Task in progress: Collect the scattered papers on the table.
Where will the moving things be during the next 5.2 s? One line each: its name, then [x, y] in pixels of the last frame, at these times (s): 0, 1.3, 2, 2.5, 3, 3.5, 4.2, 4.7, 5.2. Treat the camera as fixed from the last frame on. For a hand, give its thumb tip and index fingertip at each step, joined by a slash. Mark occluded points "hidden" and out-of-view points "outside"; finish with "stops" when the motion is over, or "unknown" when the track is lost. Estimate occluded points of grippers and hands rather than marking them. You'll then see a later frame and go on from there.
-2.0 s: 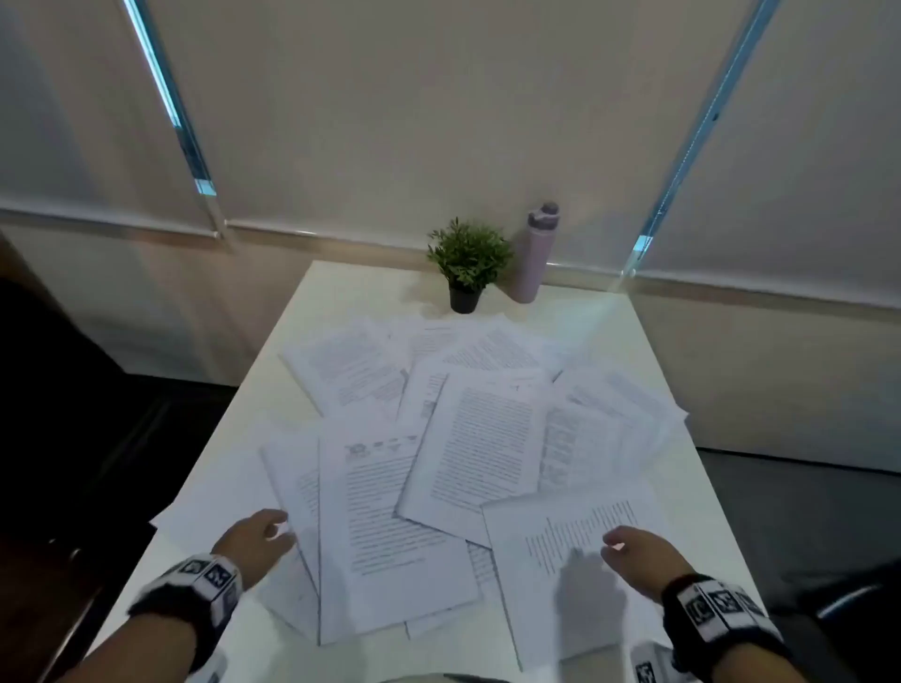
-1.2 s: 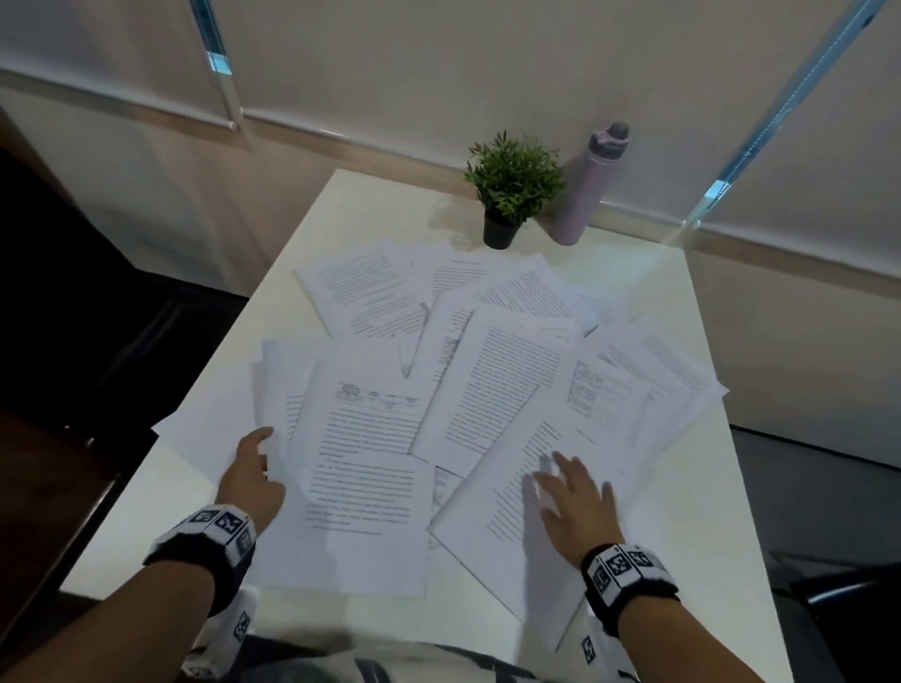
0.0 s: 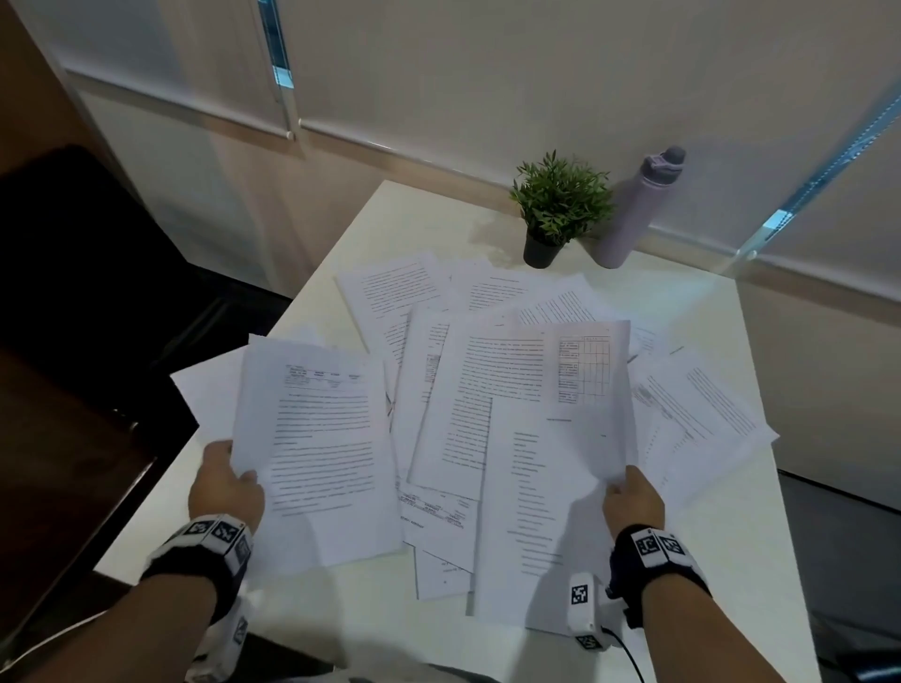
stack of printed papers with table header: [317, 451] [404, 485] [418, 484] [409, 458] [442, 515] [457, 401] [470, 410] [456, 433] [448, 442]
left hand: [246, 477]/[230, 448] [338, 482]/[303, 420] [342, 464]/[323, 424] [331, 463]/[322, 447] [378, 486]/[369, 490] [393, 445]/[376, 401] [406, 435]/[393, 384] [396, 428]/[383, 377] [379, 335]/[373, 331]
right hand: [619, 490]/[614, 487] [617, 481]/[618, 474] [623, 511]/[623, 514] [575, 513]/[593, 533] [533, 507]/[526, 506] [534, 470]/[536, 433] [534, 458]/[561, 393] [541, 475]/[546, 405] [527, 485]/[520, 443]

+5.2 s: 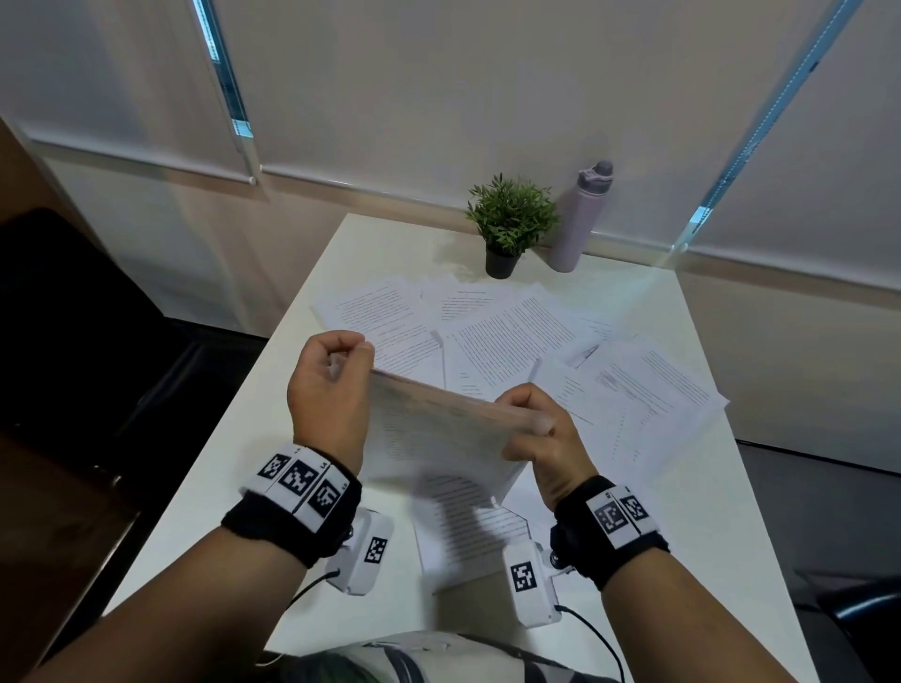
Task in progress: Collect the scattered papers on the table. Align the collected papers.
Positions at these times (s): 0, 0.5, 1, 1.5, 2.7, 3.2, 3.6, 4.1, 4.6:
stack of printed papers with table header: [439, 427] [435, 430] [435, 423] [437, 426] [434, 415] [314, 475] [285, 490] [275, 488] [275, 488]
bundle of printed text papers: [528, 355] [528, 355] [528, 355] [528, 355] [528, 355] [528, 355] [477, 349] [571, 411] [682, 479]
left hand: [369, 340]/[363, 337] [371, 431]/[365, 384] [375, 415]/[363, 381] [357, 348]/[360, 342] [374, 431]/[379, 412] [253, 488]/[253, 481] [240, 492]/[202, 461] [437, 477]/[422, 430] [434, 533]/[450, 477]
right hand: [513, 455]/[502, 420] [509, 448]/[504, 398] [507, 435]/[508, 379] [513, 414]/[509, 352] [486, 418]/[479, 410] [508, 466]/[514, 427] [510, 486]/[502, 447] [546, 567]/[538, 515] [659, 563]/[695, 534]

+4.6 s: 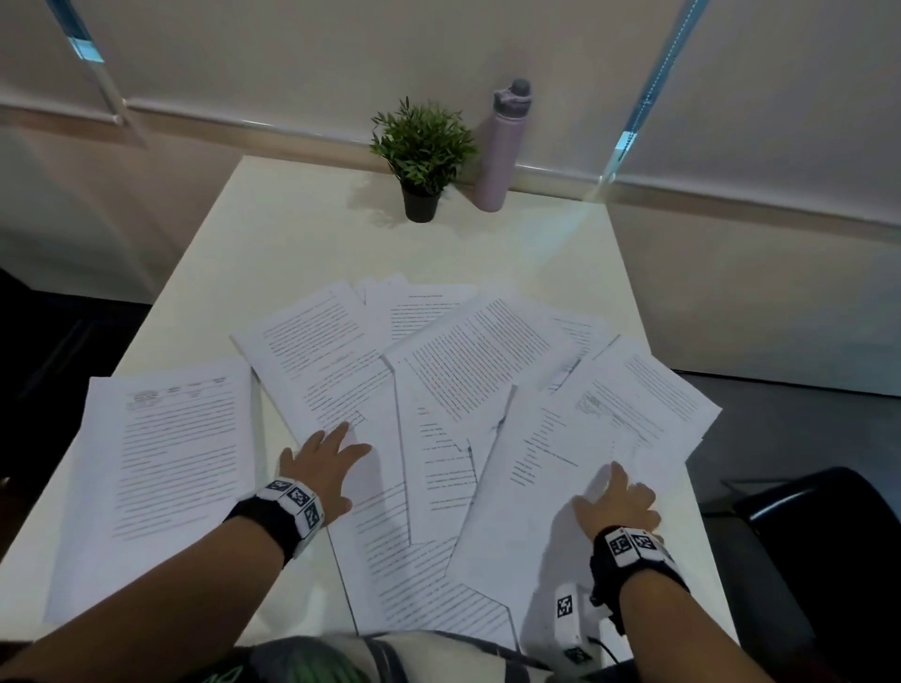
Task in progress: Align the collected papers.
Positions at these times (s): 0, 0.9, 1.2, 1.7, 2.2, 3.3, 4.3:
bundle of printed text papers: [472, 437] [531, 441] [604, 428] [568, 436] [526, 430] [435, 408] [496, 446]
left hand: [350, 499]/[366, 440] [406, 470]/[404, 458] [425, 467]/[420, 443] [350, 451]/[369, 433] [323, 431]/[316, 455] [282, 407]/[276, 413] [360, 432]/[359, 431]
right hand: [579, 499]/[614, 467] [634, 472]/[634, 471] [614, 437]/[626, 411] [587, 472]/[591, 476] [615, 449]/[613, 448] [603, 375]/[608, 349] [608, 459]/[599, 462]

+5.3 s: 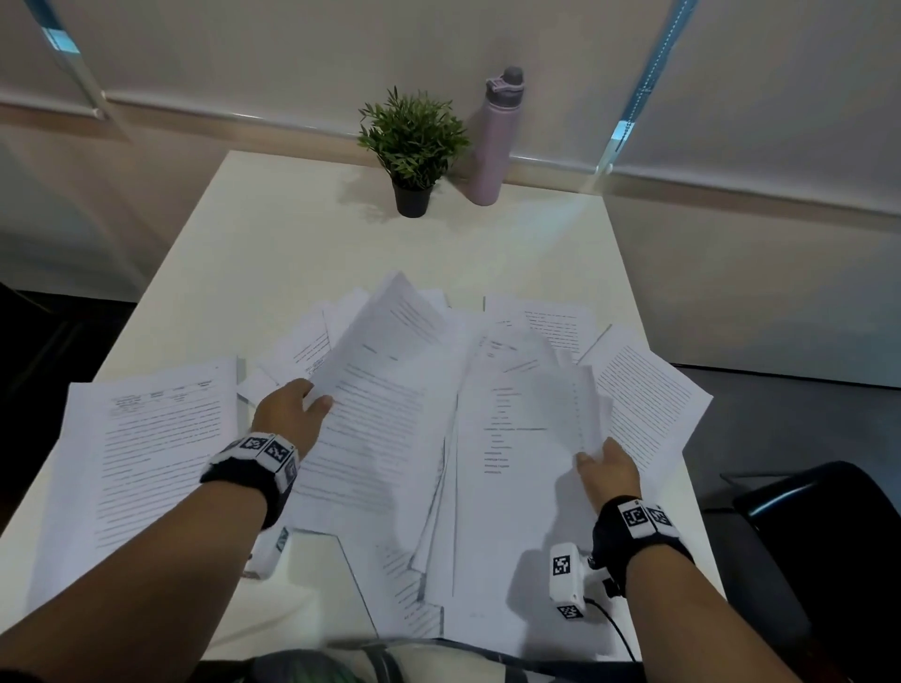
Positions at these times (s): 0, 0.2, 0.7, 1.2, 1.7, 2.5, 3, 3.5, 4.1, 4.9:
bundle of printed text papers: [465, 458] [460, 455] [466, 434] [458, 390] [446, 348] [475, 444] [476, 446] [451, 432] [401, 437] [385, 455]
left hand: [327, 395]/[311, 389] [326, 415]/[304, 401] [290, 404]/[273, 395] [286, 405]/[282, 394] [302, 425]/[300, 408] [338, 450]/[337, 437] [325, 437]/[324, 415] [307, 457]/[323, 413] [328, 452]/[294, 418] [325, 476]/[292, 436]
right hand: [585, 455]/[590, 461] [575, 460]/[578, 444] [605, 444]/[598, 427] [625, 360]/[617, 328] [558, 319]/[550, 304] [570, 450]/[567, 440] [569, 458]/[566, 444] [547, 459]/[541, 440] [572, 447]/[585, 424] [548, 430]/[583, 400]

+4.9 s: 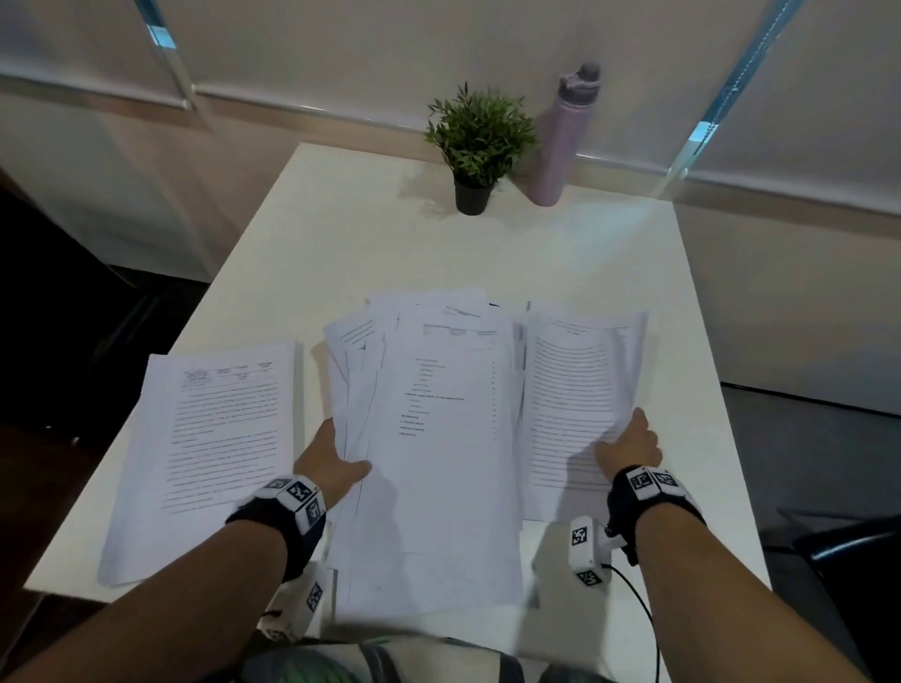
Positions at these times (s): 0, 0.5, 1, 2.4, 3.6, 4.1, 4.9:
bundle of printed text papers: [429, 451] [429, 444] [437, 437] [433, 444] [460, 416] [468, 434] [497, 454]
left hand: [371, 465]/[342, 423] [350, 463]/[338, 411] [361, 410]/[330, 409] [358, 452]/[353, 442] [394, 453]/[407, 417] [407, 429]/[410, 411] [370, 449]/[383, 407]
right hand: [598, 443]/[638, 416] [628, 346]/[621, 336] [516, 421]/[514, 416] [560, 389]/[556, 371] [528, 413]/[531, 393] [518, 421]/[529, 412] [564, 448]/[572, 443]

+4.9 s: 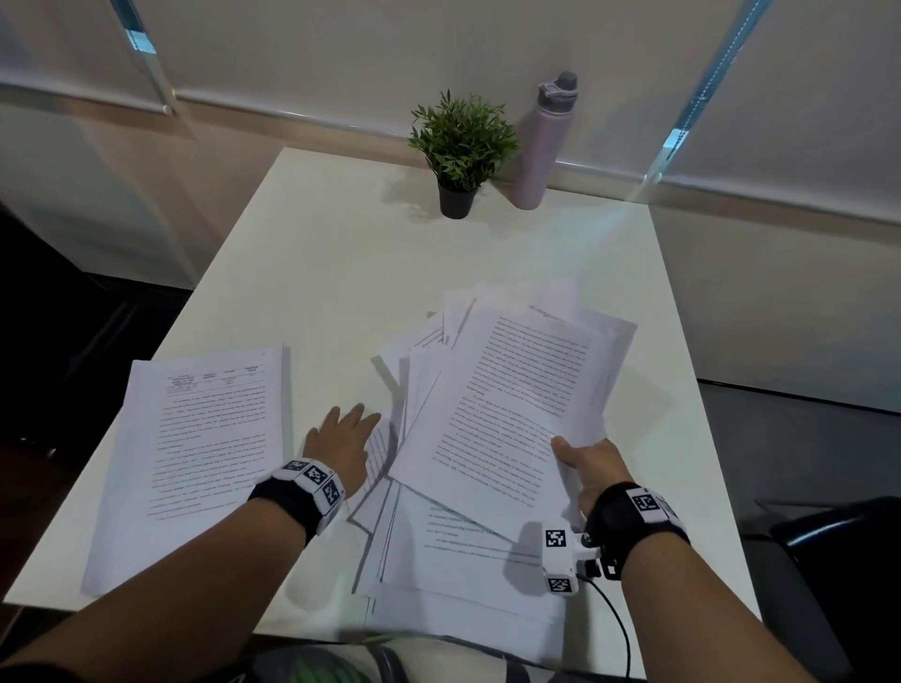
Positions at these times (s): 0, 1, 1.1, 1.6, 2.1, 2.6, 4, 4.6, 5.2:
bundle of printed text papers: [486, 451] [461, 477] [449, 477] [442, 447] [438, 281] [403, 308] [419, 349] [405, 351] [391, 351]
left hand: [360, 450]/[372, 408] [362, 477]/[361, 492] [377, 440]/[375, 479] [389, 453]/[385, 417] [363, 362]/[348, 349] [356, 383]/[338, 367] [357, 351]/[359, 330] [326, 238]/[304, 238] [312, 300]/[278, 249]
right hand: [550, 443]/[558, 439] [551, 468]/[562, 436] [525, 478]/[538, 440] [520, 456]/[542, 423] [512, 362]/[522, 322] [512, 382]/[529, 315] [511, 380]/[525, 282] [478, 374]/[471, 316] [496, 325]/[478, 256]

